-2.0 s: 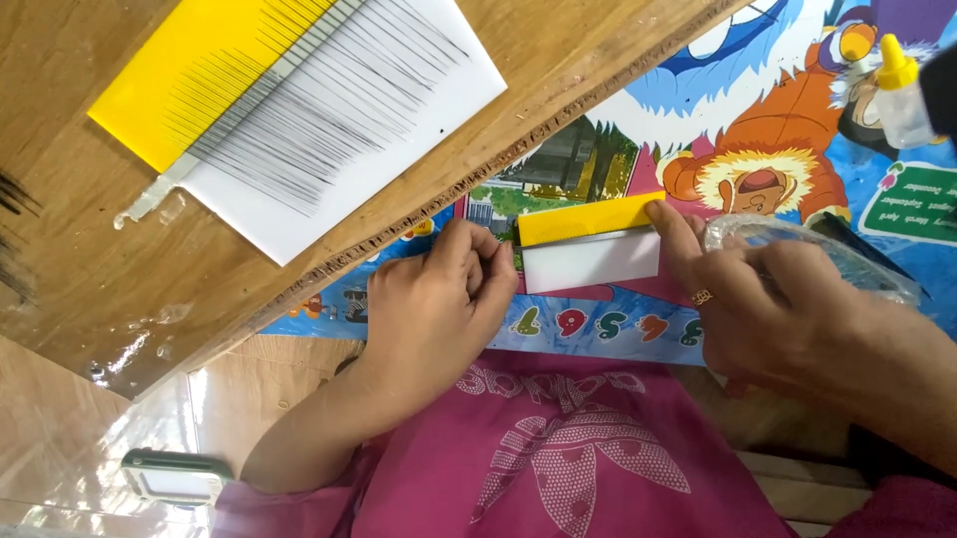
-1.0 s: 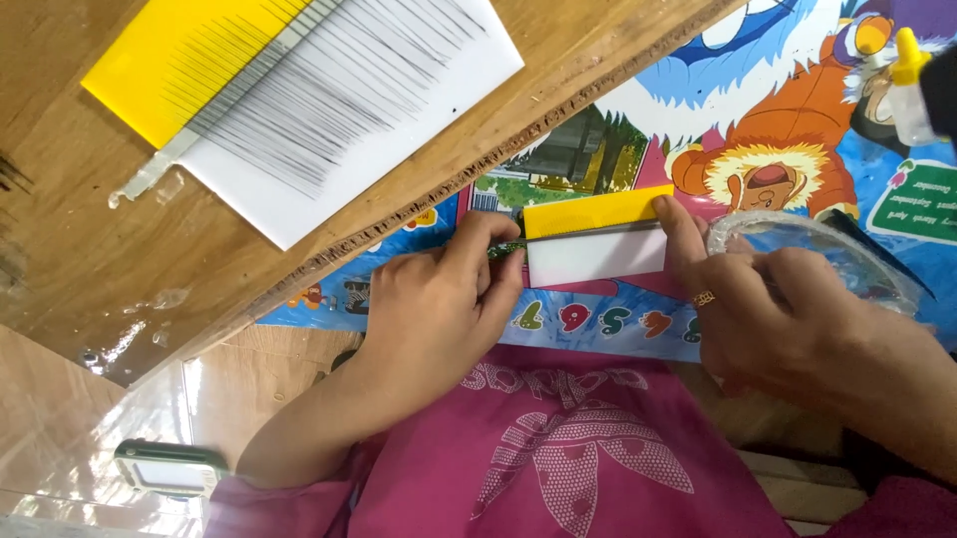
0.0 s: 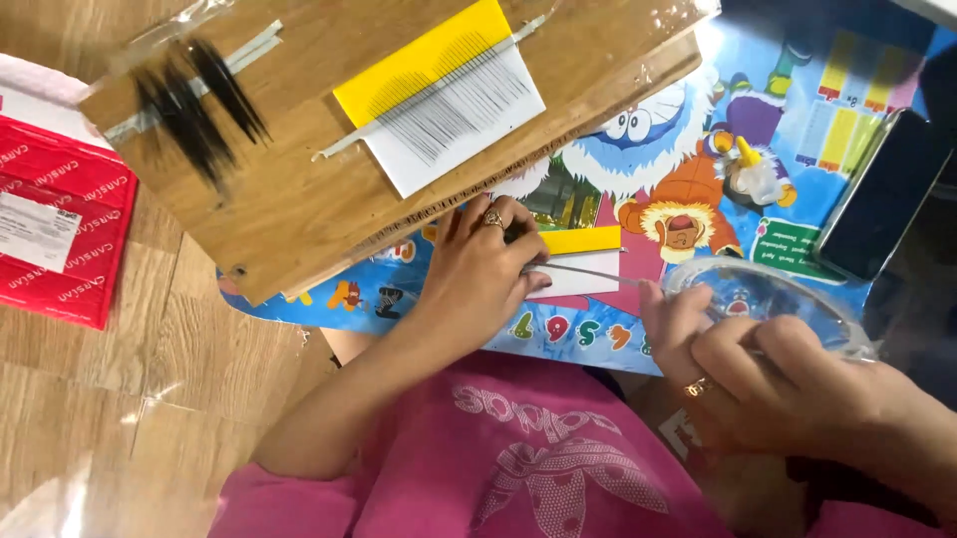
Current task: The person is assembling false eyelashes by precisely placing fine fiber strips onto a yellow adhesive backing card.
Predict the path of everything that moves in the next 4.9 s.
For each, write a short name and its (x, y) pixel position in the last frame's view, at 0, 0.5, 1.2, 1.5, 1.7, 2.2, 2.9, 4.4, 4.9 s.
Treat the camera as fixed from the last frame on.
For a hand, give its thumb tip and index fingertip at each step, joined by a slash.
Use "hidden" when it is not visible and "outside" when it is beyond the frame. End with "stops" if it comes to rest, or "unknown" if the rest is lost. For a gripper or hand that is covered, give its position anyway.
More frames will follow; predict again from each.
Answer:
grey tape roll in clear wrap: (766, 314) (798, 343) (857, 356) (864, 354) (869, 370) (753, 313) hidden hidden hidden
thin grey tape strip: (586, 272) (598, 286) (656, 286) (649, 289) (643, 292) (617, 305) (590, 265) (582, 251) (581, 251)
left hand: (545, 282)/(543, 255) (533, 290)/(529, 261) (529, 304)/(509, 250) (618, 397)/(656, 324) (600, 350)/(608, 344) (544, 308)/(551, 309) (537, 272)/(531, 283) (529, 266)/(524, 282) (527, 269)/(519, 282)
right hand: (665, 321)/(652, 282) (701, 349)/(672, 309) (756, 364)/(732, 326) (777, 377)/(732, 325) (780, 387)/(743, 341) (719, 333)/(695, 309) (681, 293)/(653, 260) (663, 246)/(672, 247) (664, 247)/(669, 254)

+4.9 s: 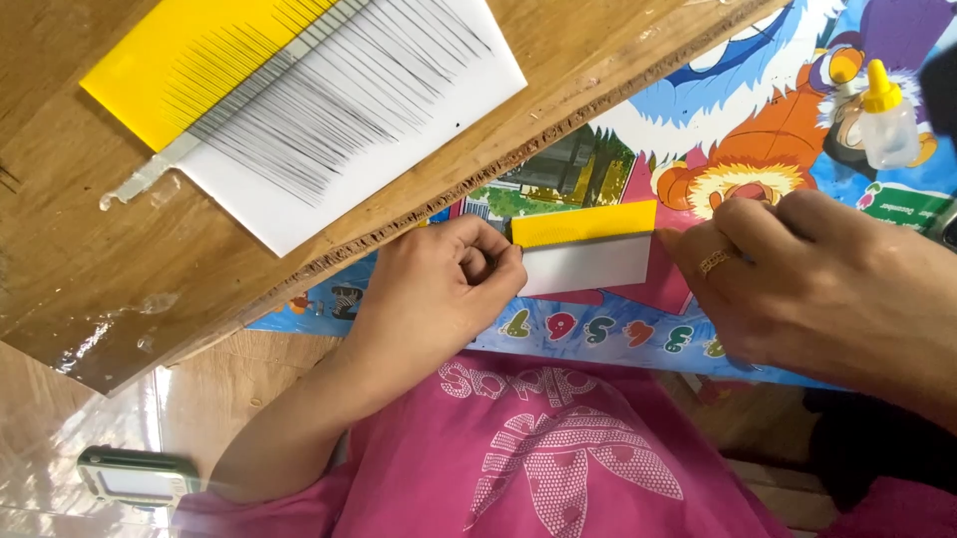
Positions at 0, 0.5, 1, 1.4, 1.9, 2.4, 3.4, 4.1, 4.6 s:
grey tape roll in clear wrap: hidden hidden hidden hidden hidden hidden hidden (798, 183) (782, 210)
small metal nippers: hidden hidden hidden hidden hidden hidden hidden (769, 321) (746, 353)
left hand: (512, 262)/(501, 280) (511, 262)/(500, 281) (507, 259)/(495, 278) (505, 260)/(495, 276) (516, 252)/(497, 266) (511, 246)/(479, 266) (507, 255)/(491, 240) (765, 221)/(726, 184) (758, 197)/(756, 182)
right hand: (709, 241)/(715, 247) (718, 234)/(702, 224) (725, 237)/(644, 187) (718, 243)/(648, 189) (721, 231)/(664, 187) (717, 223)/(673, 189) (735, 229)/(680, 193) (760, 314)/(803, 313) (744, 349)/(750, 350)

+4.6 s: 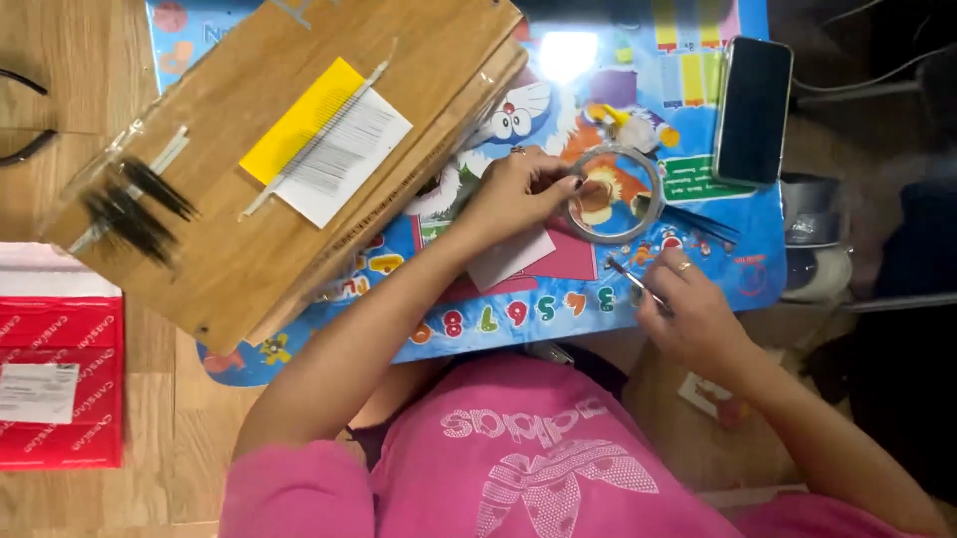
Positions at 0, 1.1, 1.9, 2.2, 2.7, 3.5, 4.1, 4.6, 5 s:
grey tape roll in clear wrap: (613, 194) (625, 185) (617, 164) (590, 162) stops
small metal nippers: (634, 279) (595, 230) (603, 237) (612, 235) hidden hidden hidden hidden hidden
left hand: (578, 182)/(579, 178) (568, 171)/(581, 158) (562, 158)/(569, 138) (559, 146)/(538, 109) (540, 260)/(517, 180) (536, 214)/(545, 202) stops
right hand: (645, 289)/(650, 288) (595, 223)/(595, 259) (592, 252)/(611, 269) (602, 243)/(611, 244) (559, 212)/(555, 208) (559, 219)/(558, 218) (561, 221)/(551, 213) (559, 218)/(549, 212) (556, 214)/(545, 208)

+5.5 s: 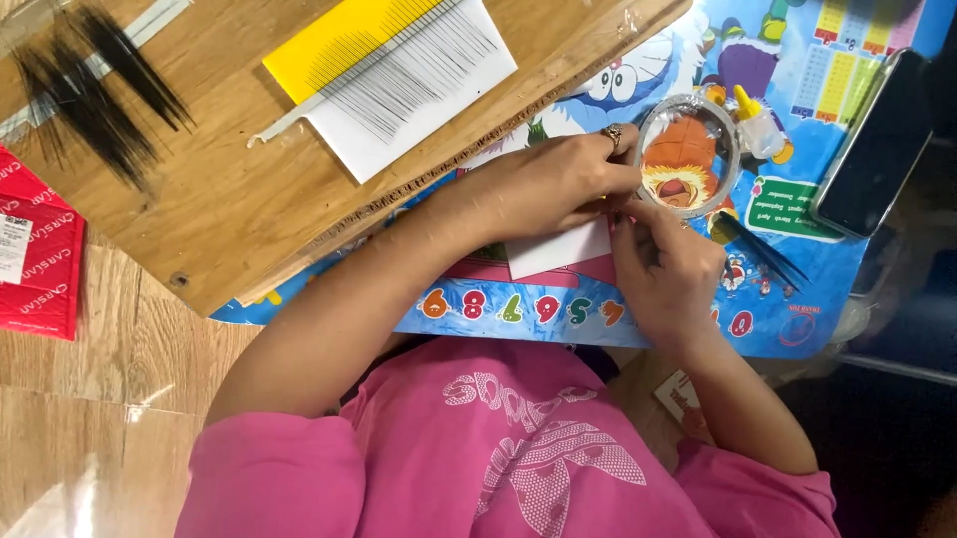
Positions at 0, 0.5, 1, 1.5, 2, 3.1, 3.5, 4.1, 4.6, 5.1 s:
thin grey tape strip: hidden hidden hidden hidden hidden hidden hidden (569, 297) (593, 322) (579, 285)
left hand: (600, 208)/(617, 201) (603, 212)/(623, 208) (586, 223)/(606, 225) (599, 246)/(602, 244) (592, 255)/(608, 239) (602, 239)/(604, 243) (604, 223)/(632, 207) (543, 268)/(519, 184) (537, 288)/(527, 200) (520, 305)/(531, 293)
right hand: (630, 214)/(619, 206) (633, 212)/(626, 211) (629, 217)/(629, 214) (625, 234)/(649, 211) (582, 239)/(598, 220) (609, 246)/(604, 246) (607, 245)/(605, 247) (562, 276)/(569, 275) (590, 318)/(590, 317) (650, 264)/(654, 263)

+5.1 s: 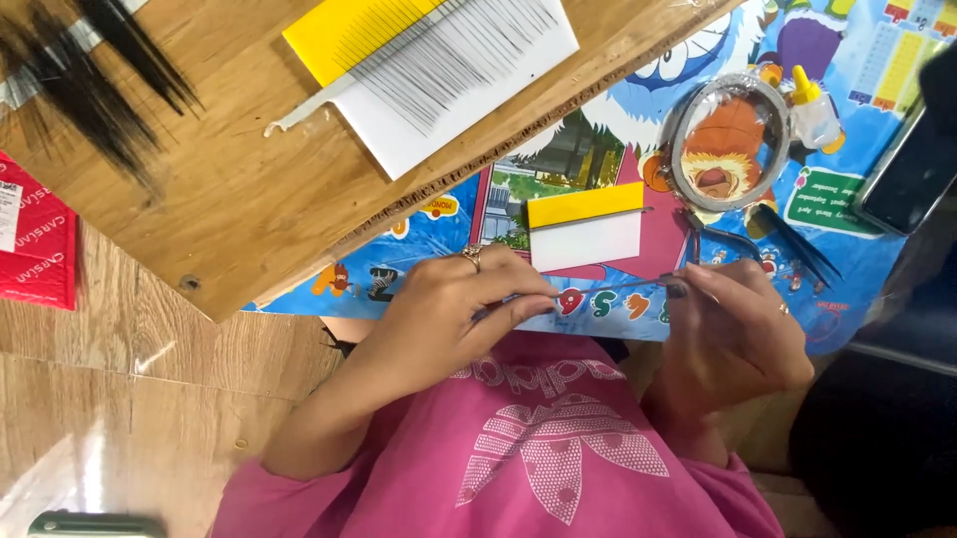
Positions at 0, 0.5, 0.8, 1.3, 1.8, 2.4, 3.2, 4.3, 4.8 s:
thin grey tape strip: (610, 287) (600, 246) (608, 240) (600, 225) (594, 213) stops
left hand: (546, 309)/(558, 295) (538, 261)/(541, 250) (544, 252)/(548, 250) (544, 235)/(534, 250) (528, 231)/(515, 251) stops
right hand: (687, 265)/(695, 267) (667, 236)/(677, 231) (676, 230)/(685, 221) (661, 219)/(674, 207) (656, 210)/(664, 194) (661, 207)/(668, 191) (656, 208)/(665, 192) (657, 204)/(662, 200) (667, 217)/(685, 207)

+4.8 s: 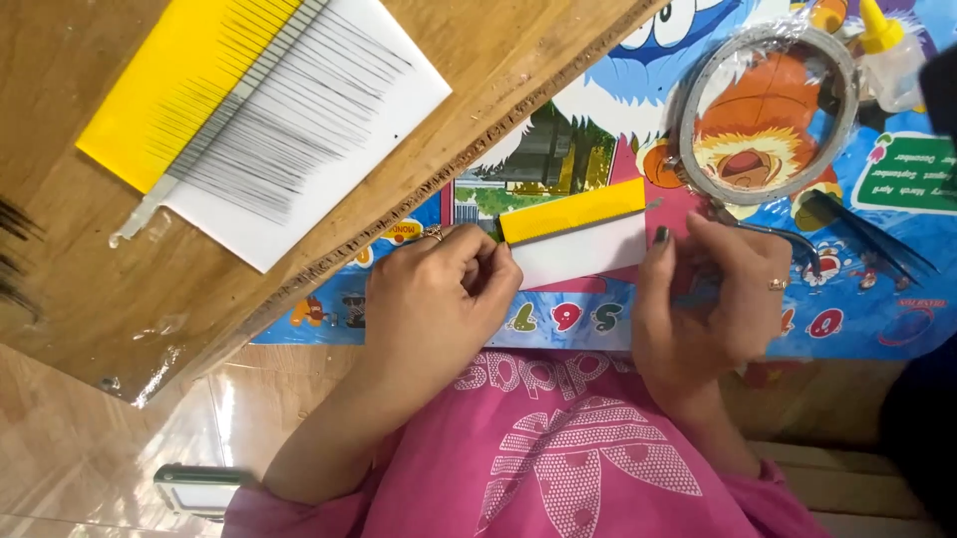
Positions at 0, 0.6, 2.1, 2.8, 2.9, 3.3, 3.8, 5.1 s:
small yellow and white card: (576, 233) (576, 233) (576, 233) (576, 233) (576, 233) (596, 242) (565, 251) (572, 391)
left hand: (497, 252)/(482, 283) (494, 252)/(482, 282) (483, 260)/(448, 301) (569, 285)/(571, 205) (563, 289)/(567, 199) (555, 305)/(602, 214) (502, 300)/(507, 255) (573, 461)/(570, 454)
right hand: (671, 227)/(688, 221) (627, 235)/(608, 223) (546, 260)/(509, 252) (689, 250)/(687, 249) (678, 260)/(670, 260) (612, 242)/(626, 196) (630, 226)/(638, 155) (938, 318)/outside

